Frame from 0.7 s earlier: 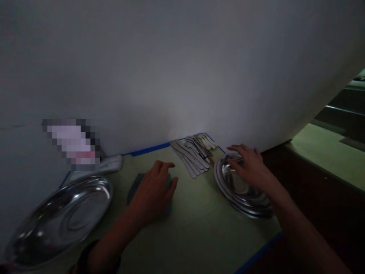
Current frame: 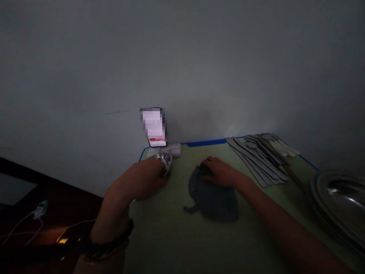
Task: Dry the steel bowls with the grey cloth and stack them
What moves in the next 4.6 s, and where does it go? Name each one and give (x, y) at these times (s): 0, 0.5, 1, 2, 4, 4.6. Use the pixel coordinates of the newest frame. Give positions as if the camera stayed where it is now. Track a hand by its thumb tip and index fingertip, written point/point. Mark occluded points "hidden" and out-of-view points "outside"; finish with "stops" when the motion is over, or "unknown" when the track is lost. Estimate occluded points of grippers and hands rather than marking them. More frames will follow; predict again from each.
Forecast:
steel bowl: (155, 164) (146, 173) (158, 155) (213, 162) hidden (218, 163)
grey cloth: (213, 195) (209, 194) (217, 188) (218, 166) (215, 162) (216, 163)
left hand: (165, 179)/(167, 179) (183, 186)/(167, 179) (169, 168)/(169, 166) (202, 167)/(187, 154) unknown
right hand: (203, 177)/(200, 169) (200, 177)/(198, 169) (211, 165)/(208, 162) (210, 168)/(209, 163) (204, 159)/(206, 157) (203, 159)/(205, 159)

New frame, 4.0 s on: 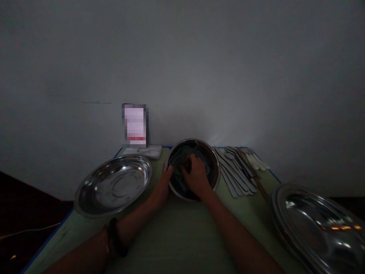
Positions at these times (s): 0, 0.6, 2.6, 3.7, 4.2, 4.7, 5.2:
right hand: (181, 165)/(184, 164) (180, 165)/(182, 165) (184, 163)/(185, 153) (180, 173)/(174, 166) stops

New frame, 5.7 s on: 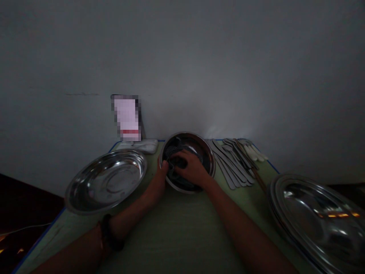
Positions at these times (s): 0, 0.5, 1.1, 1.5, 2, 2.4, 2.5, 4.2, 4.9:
steel bowl: (188, 163) (188, 162) (188, 163) (188, 163) (187, 163) (192, 168) (191, 167) (193, 174) (187, 169)
grey cloth: (181, 161) (181, 161) (181, 161) (179, 170) (199, 155) (185, 155) (181, 167) (195, 148) (200, 150)
right hand: (175, 167)/(169, 159) (175, 166)/(169, 159) (175, 167)/(169, 159) (177, 173)/(168, 164) (201, 160)/(197, 159) (179, 163)/(174, 158) (179, 177)/(171, 173) (199, 140)/(193, 128) (196, 146)/(202, 139)

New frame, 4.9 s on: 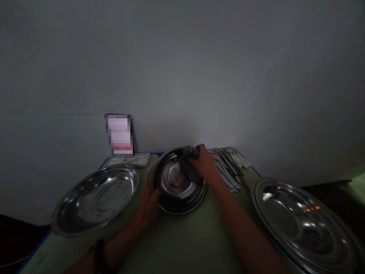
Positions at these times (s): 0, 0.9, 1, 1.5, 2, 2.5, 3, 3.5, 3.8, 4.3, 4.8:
steel bowl: (179, 181) (178, 166) (174, 163) (181, 162) (180, 162) (178, 160) (178, 156) (180, 158) (179, 156) (171, 159) (176, 158)
grey cloth: (191, 161) (194, 162) (188, 163) (195, 164) (193, 165) (197, 161) (193, 163) (197, 162) (198, 159) (196, 157) (199, 159)
right hand: (186, 158)/(192, 151) (194, 156)/(194, 158) (187, 158)/(188, 166) (194, 158)/(195, 158) (191, 160)/(193, 159) (193, 159)/(196, 158) (189, 160)/(189, 162) (194, 159)/(192, 160) (193, 159)/(194, 159) (190, 162)/(190, 163) (192, 160)/(192, 160)

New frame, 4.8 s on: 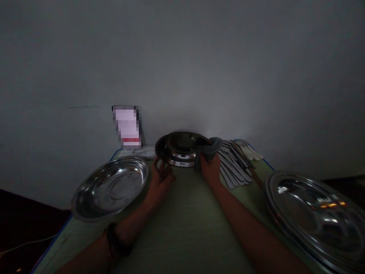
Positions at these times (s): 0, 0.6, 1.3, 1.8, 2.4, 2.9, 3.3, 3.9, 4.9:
left hand: (174, 174)/(159, 154) (174, 173)/(152, 151) (173, 170)/(155, 152) (174, 171)/(167, 156) (174, 171)/(155, 152) (174, 170)/(159, 155) (174, 170)/(155, 152) stops

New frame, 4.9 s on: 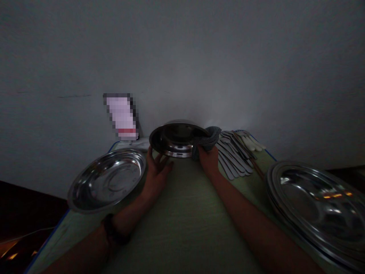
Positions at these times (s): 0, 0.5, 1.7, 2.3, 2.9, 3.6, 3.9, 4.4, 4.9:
left hand: (173, 164)/(152, 143) (173, 162)/(149, 144) (174, 165)/(153, 144) (174, 161)/(156, 150) (176, 163)/(159, 148) (175, 163)/(160, 149) (174, 164)/(160, 150) (176, 163)/(160, 149) (169, 163)/(162, 158)

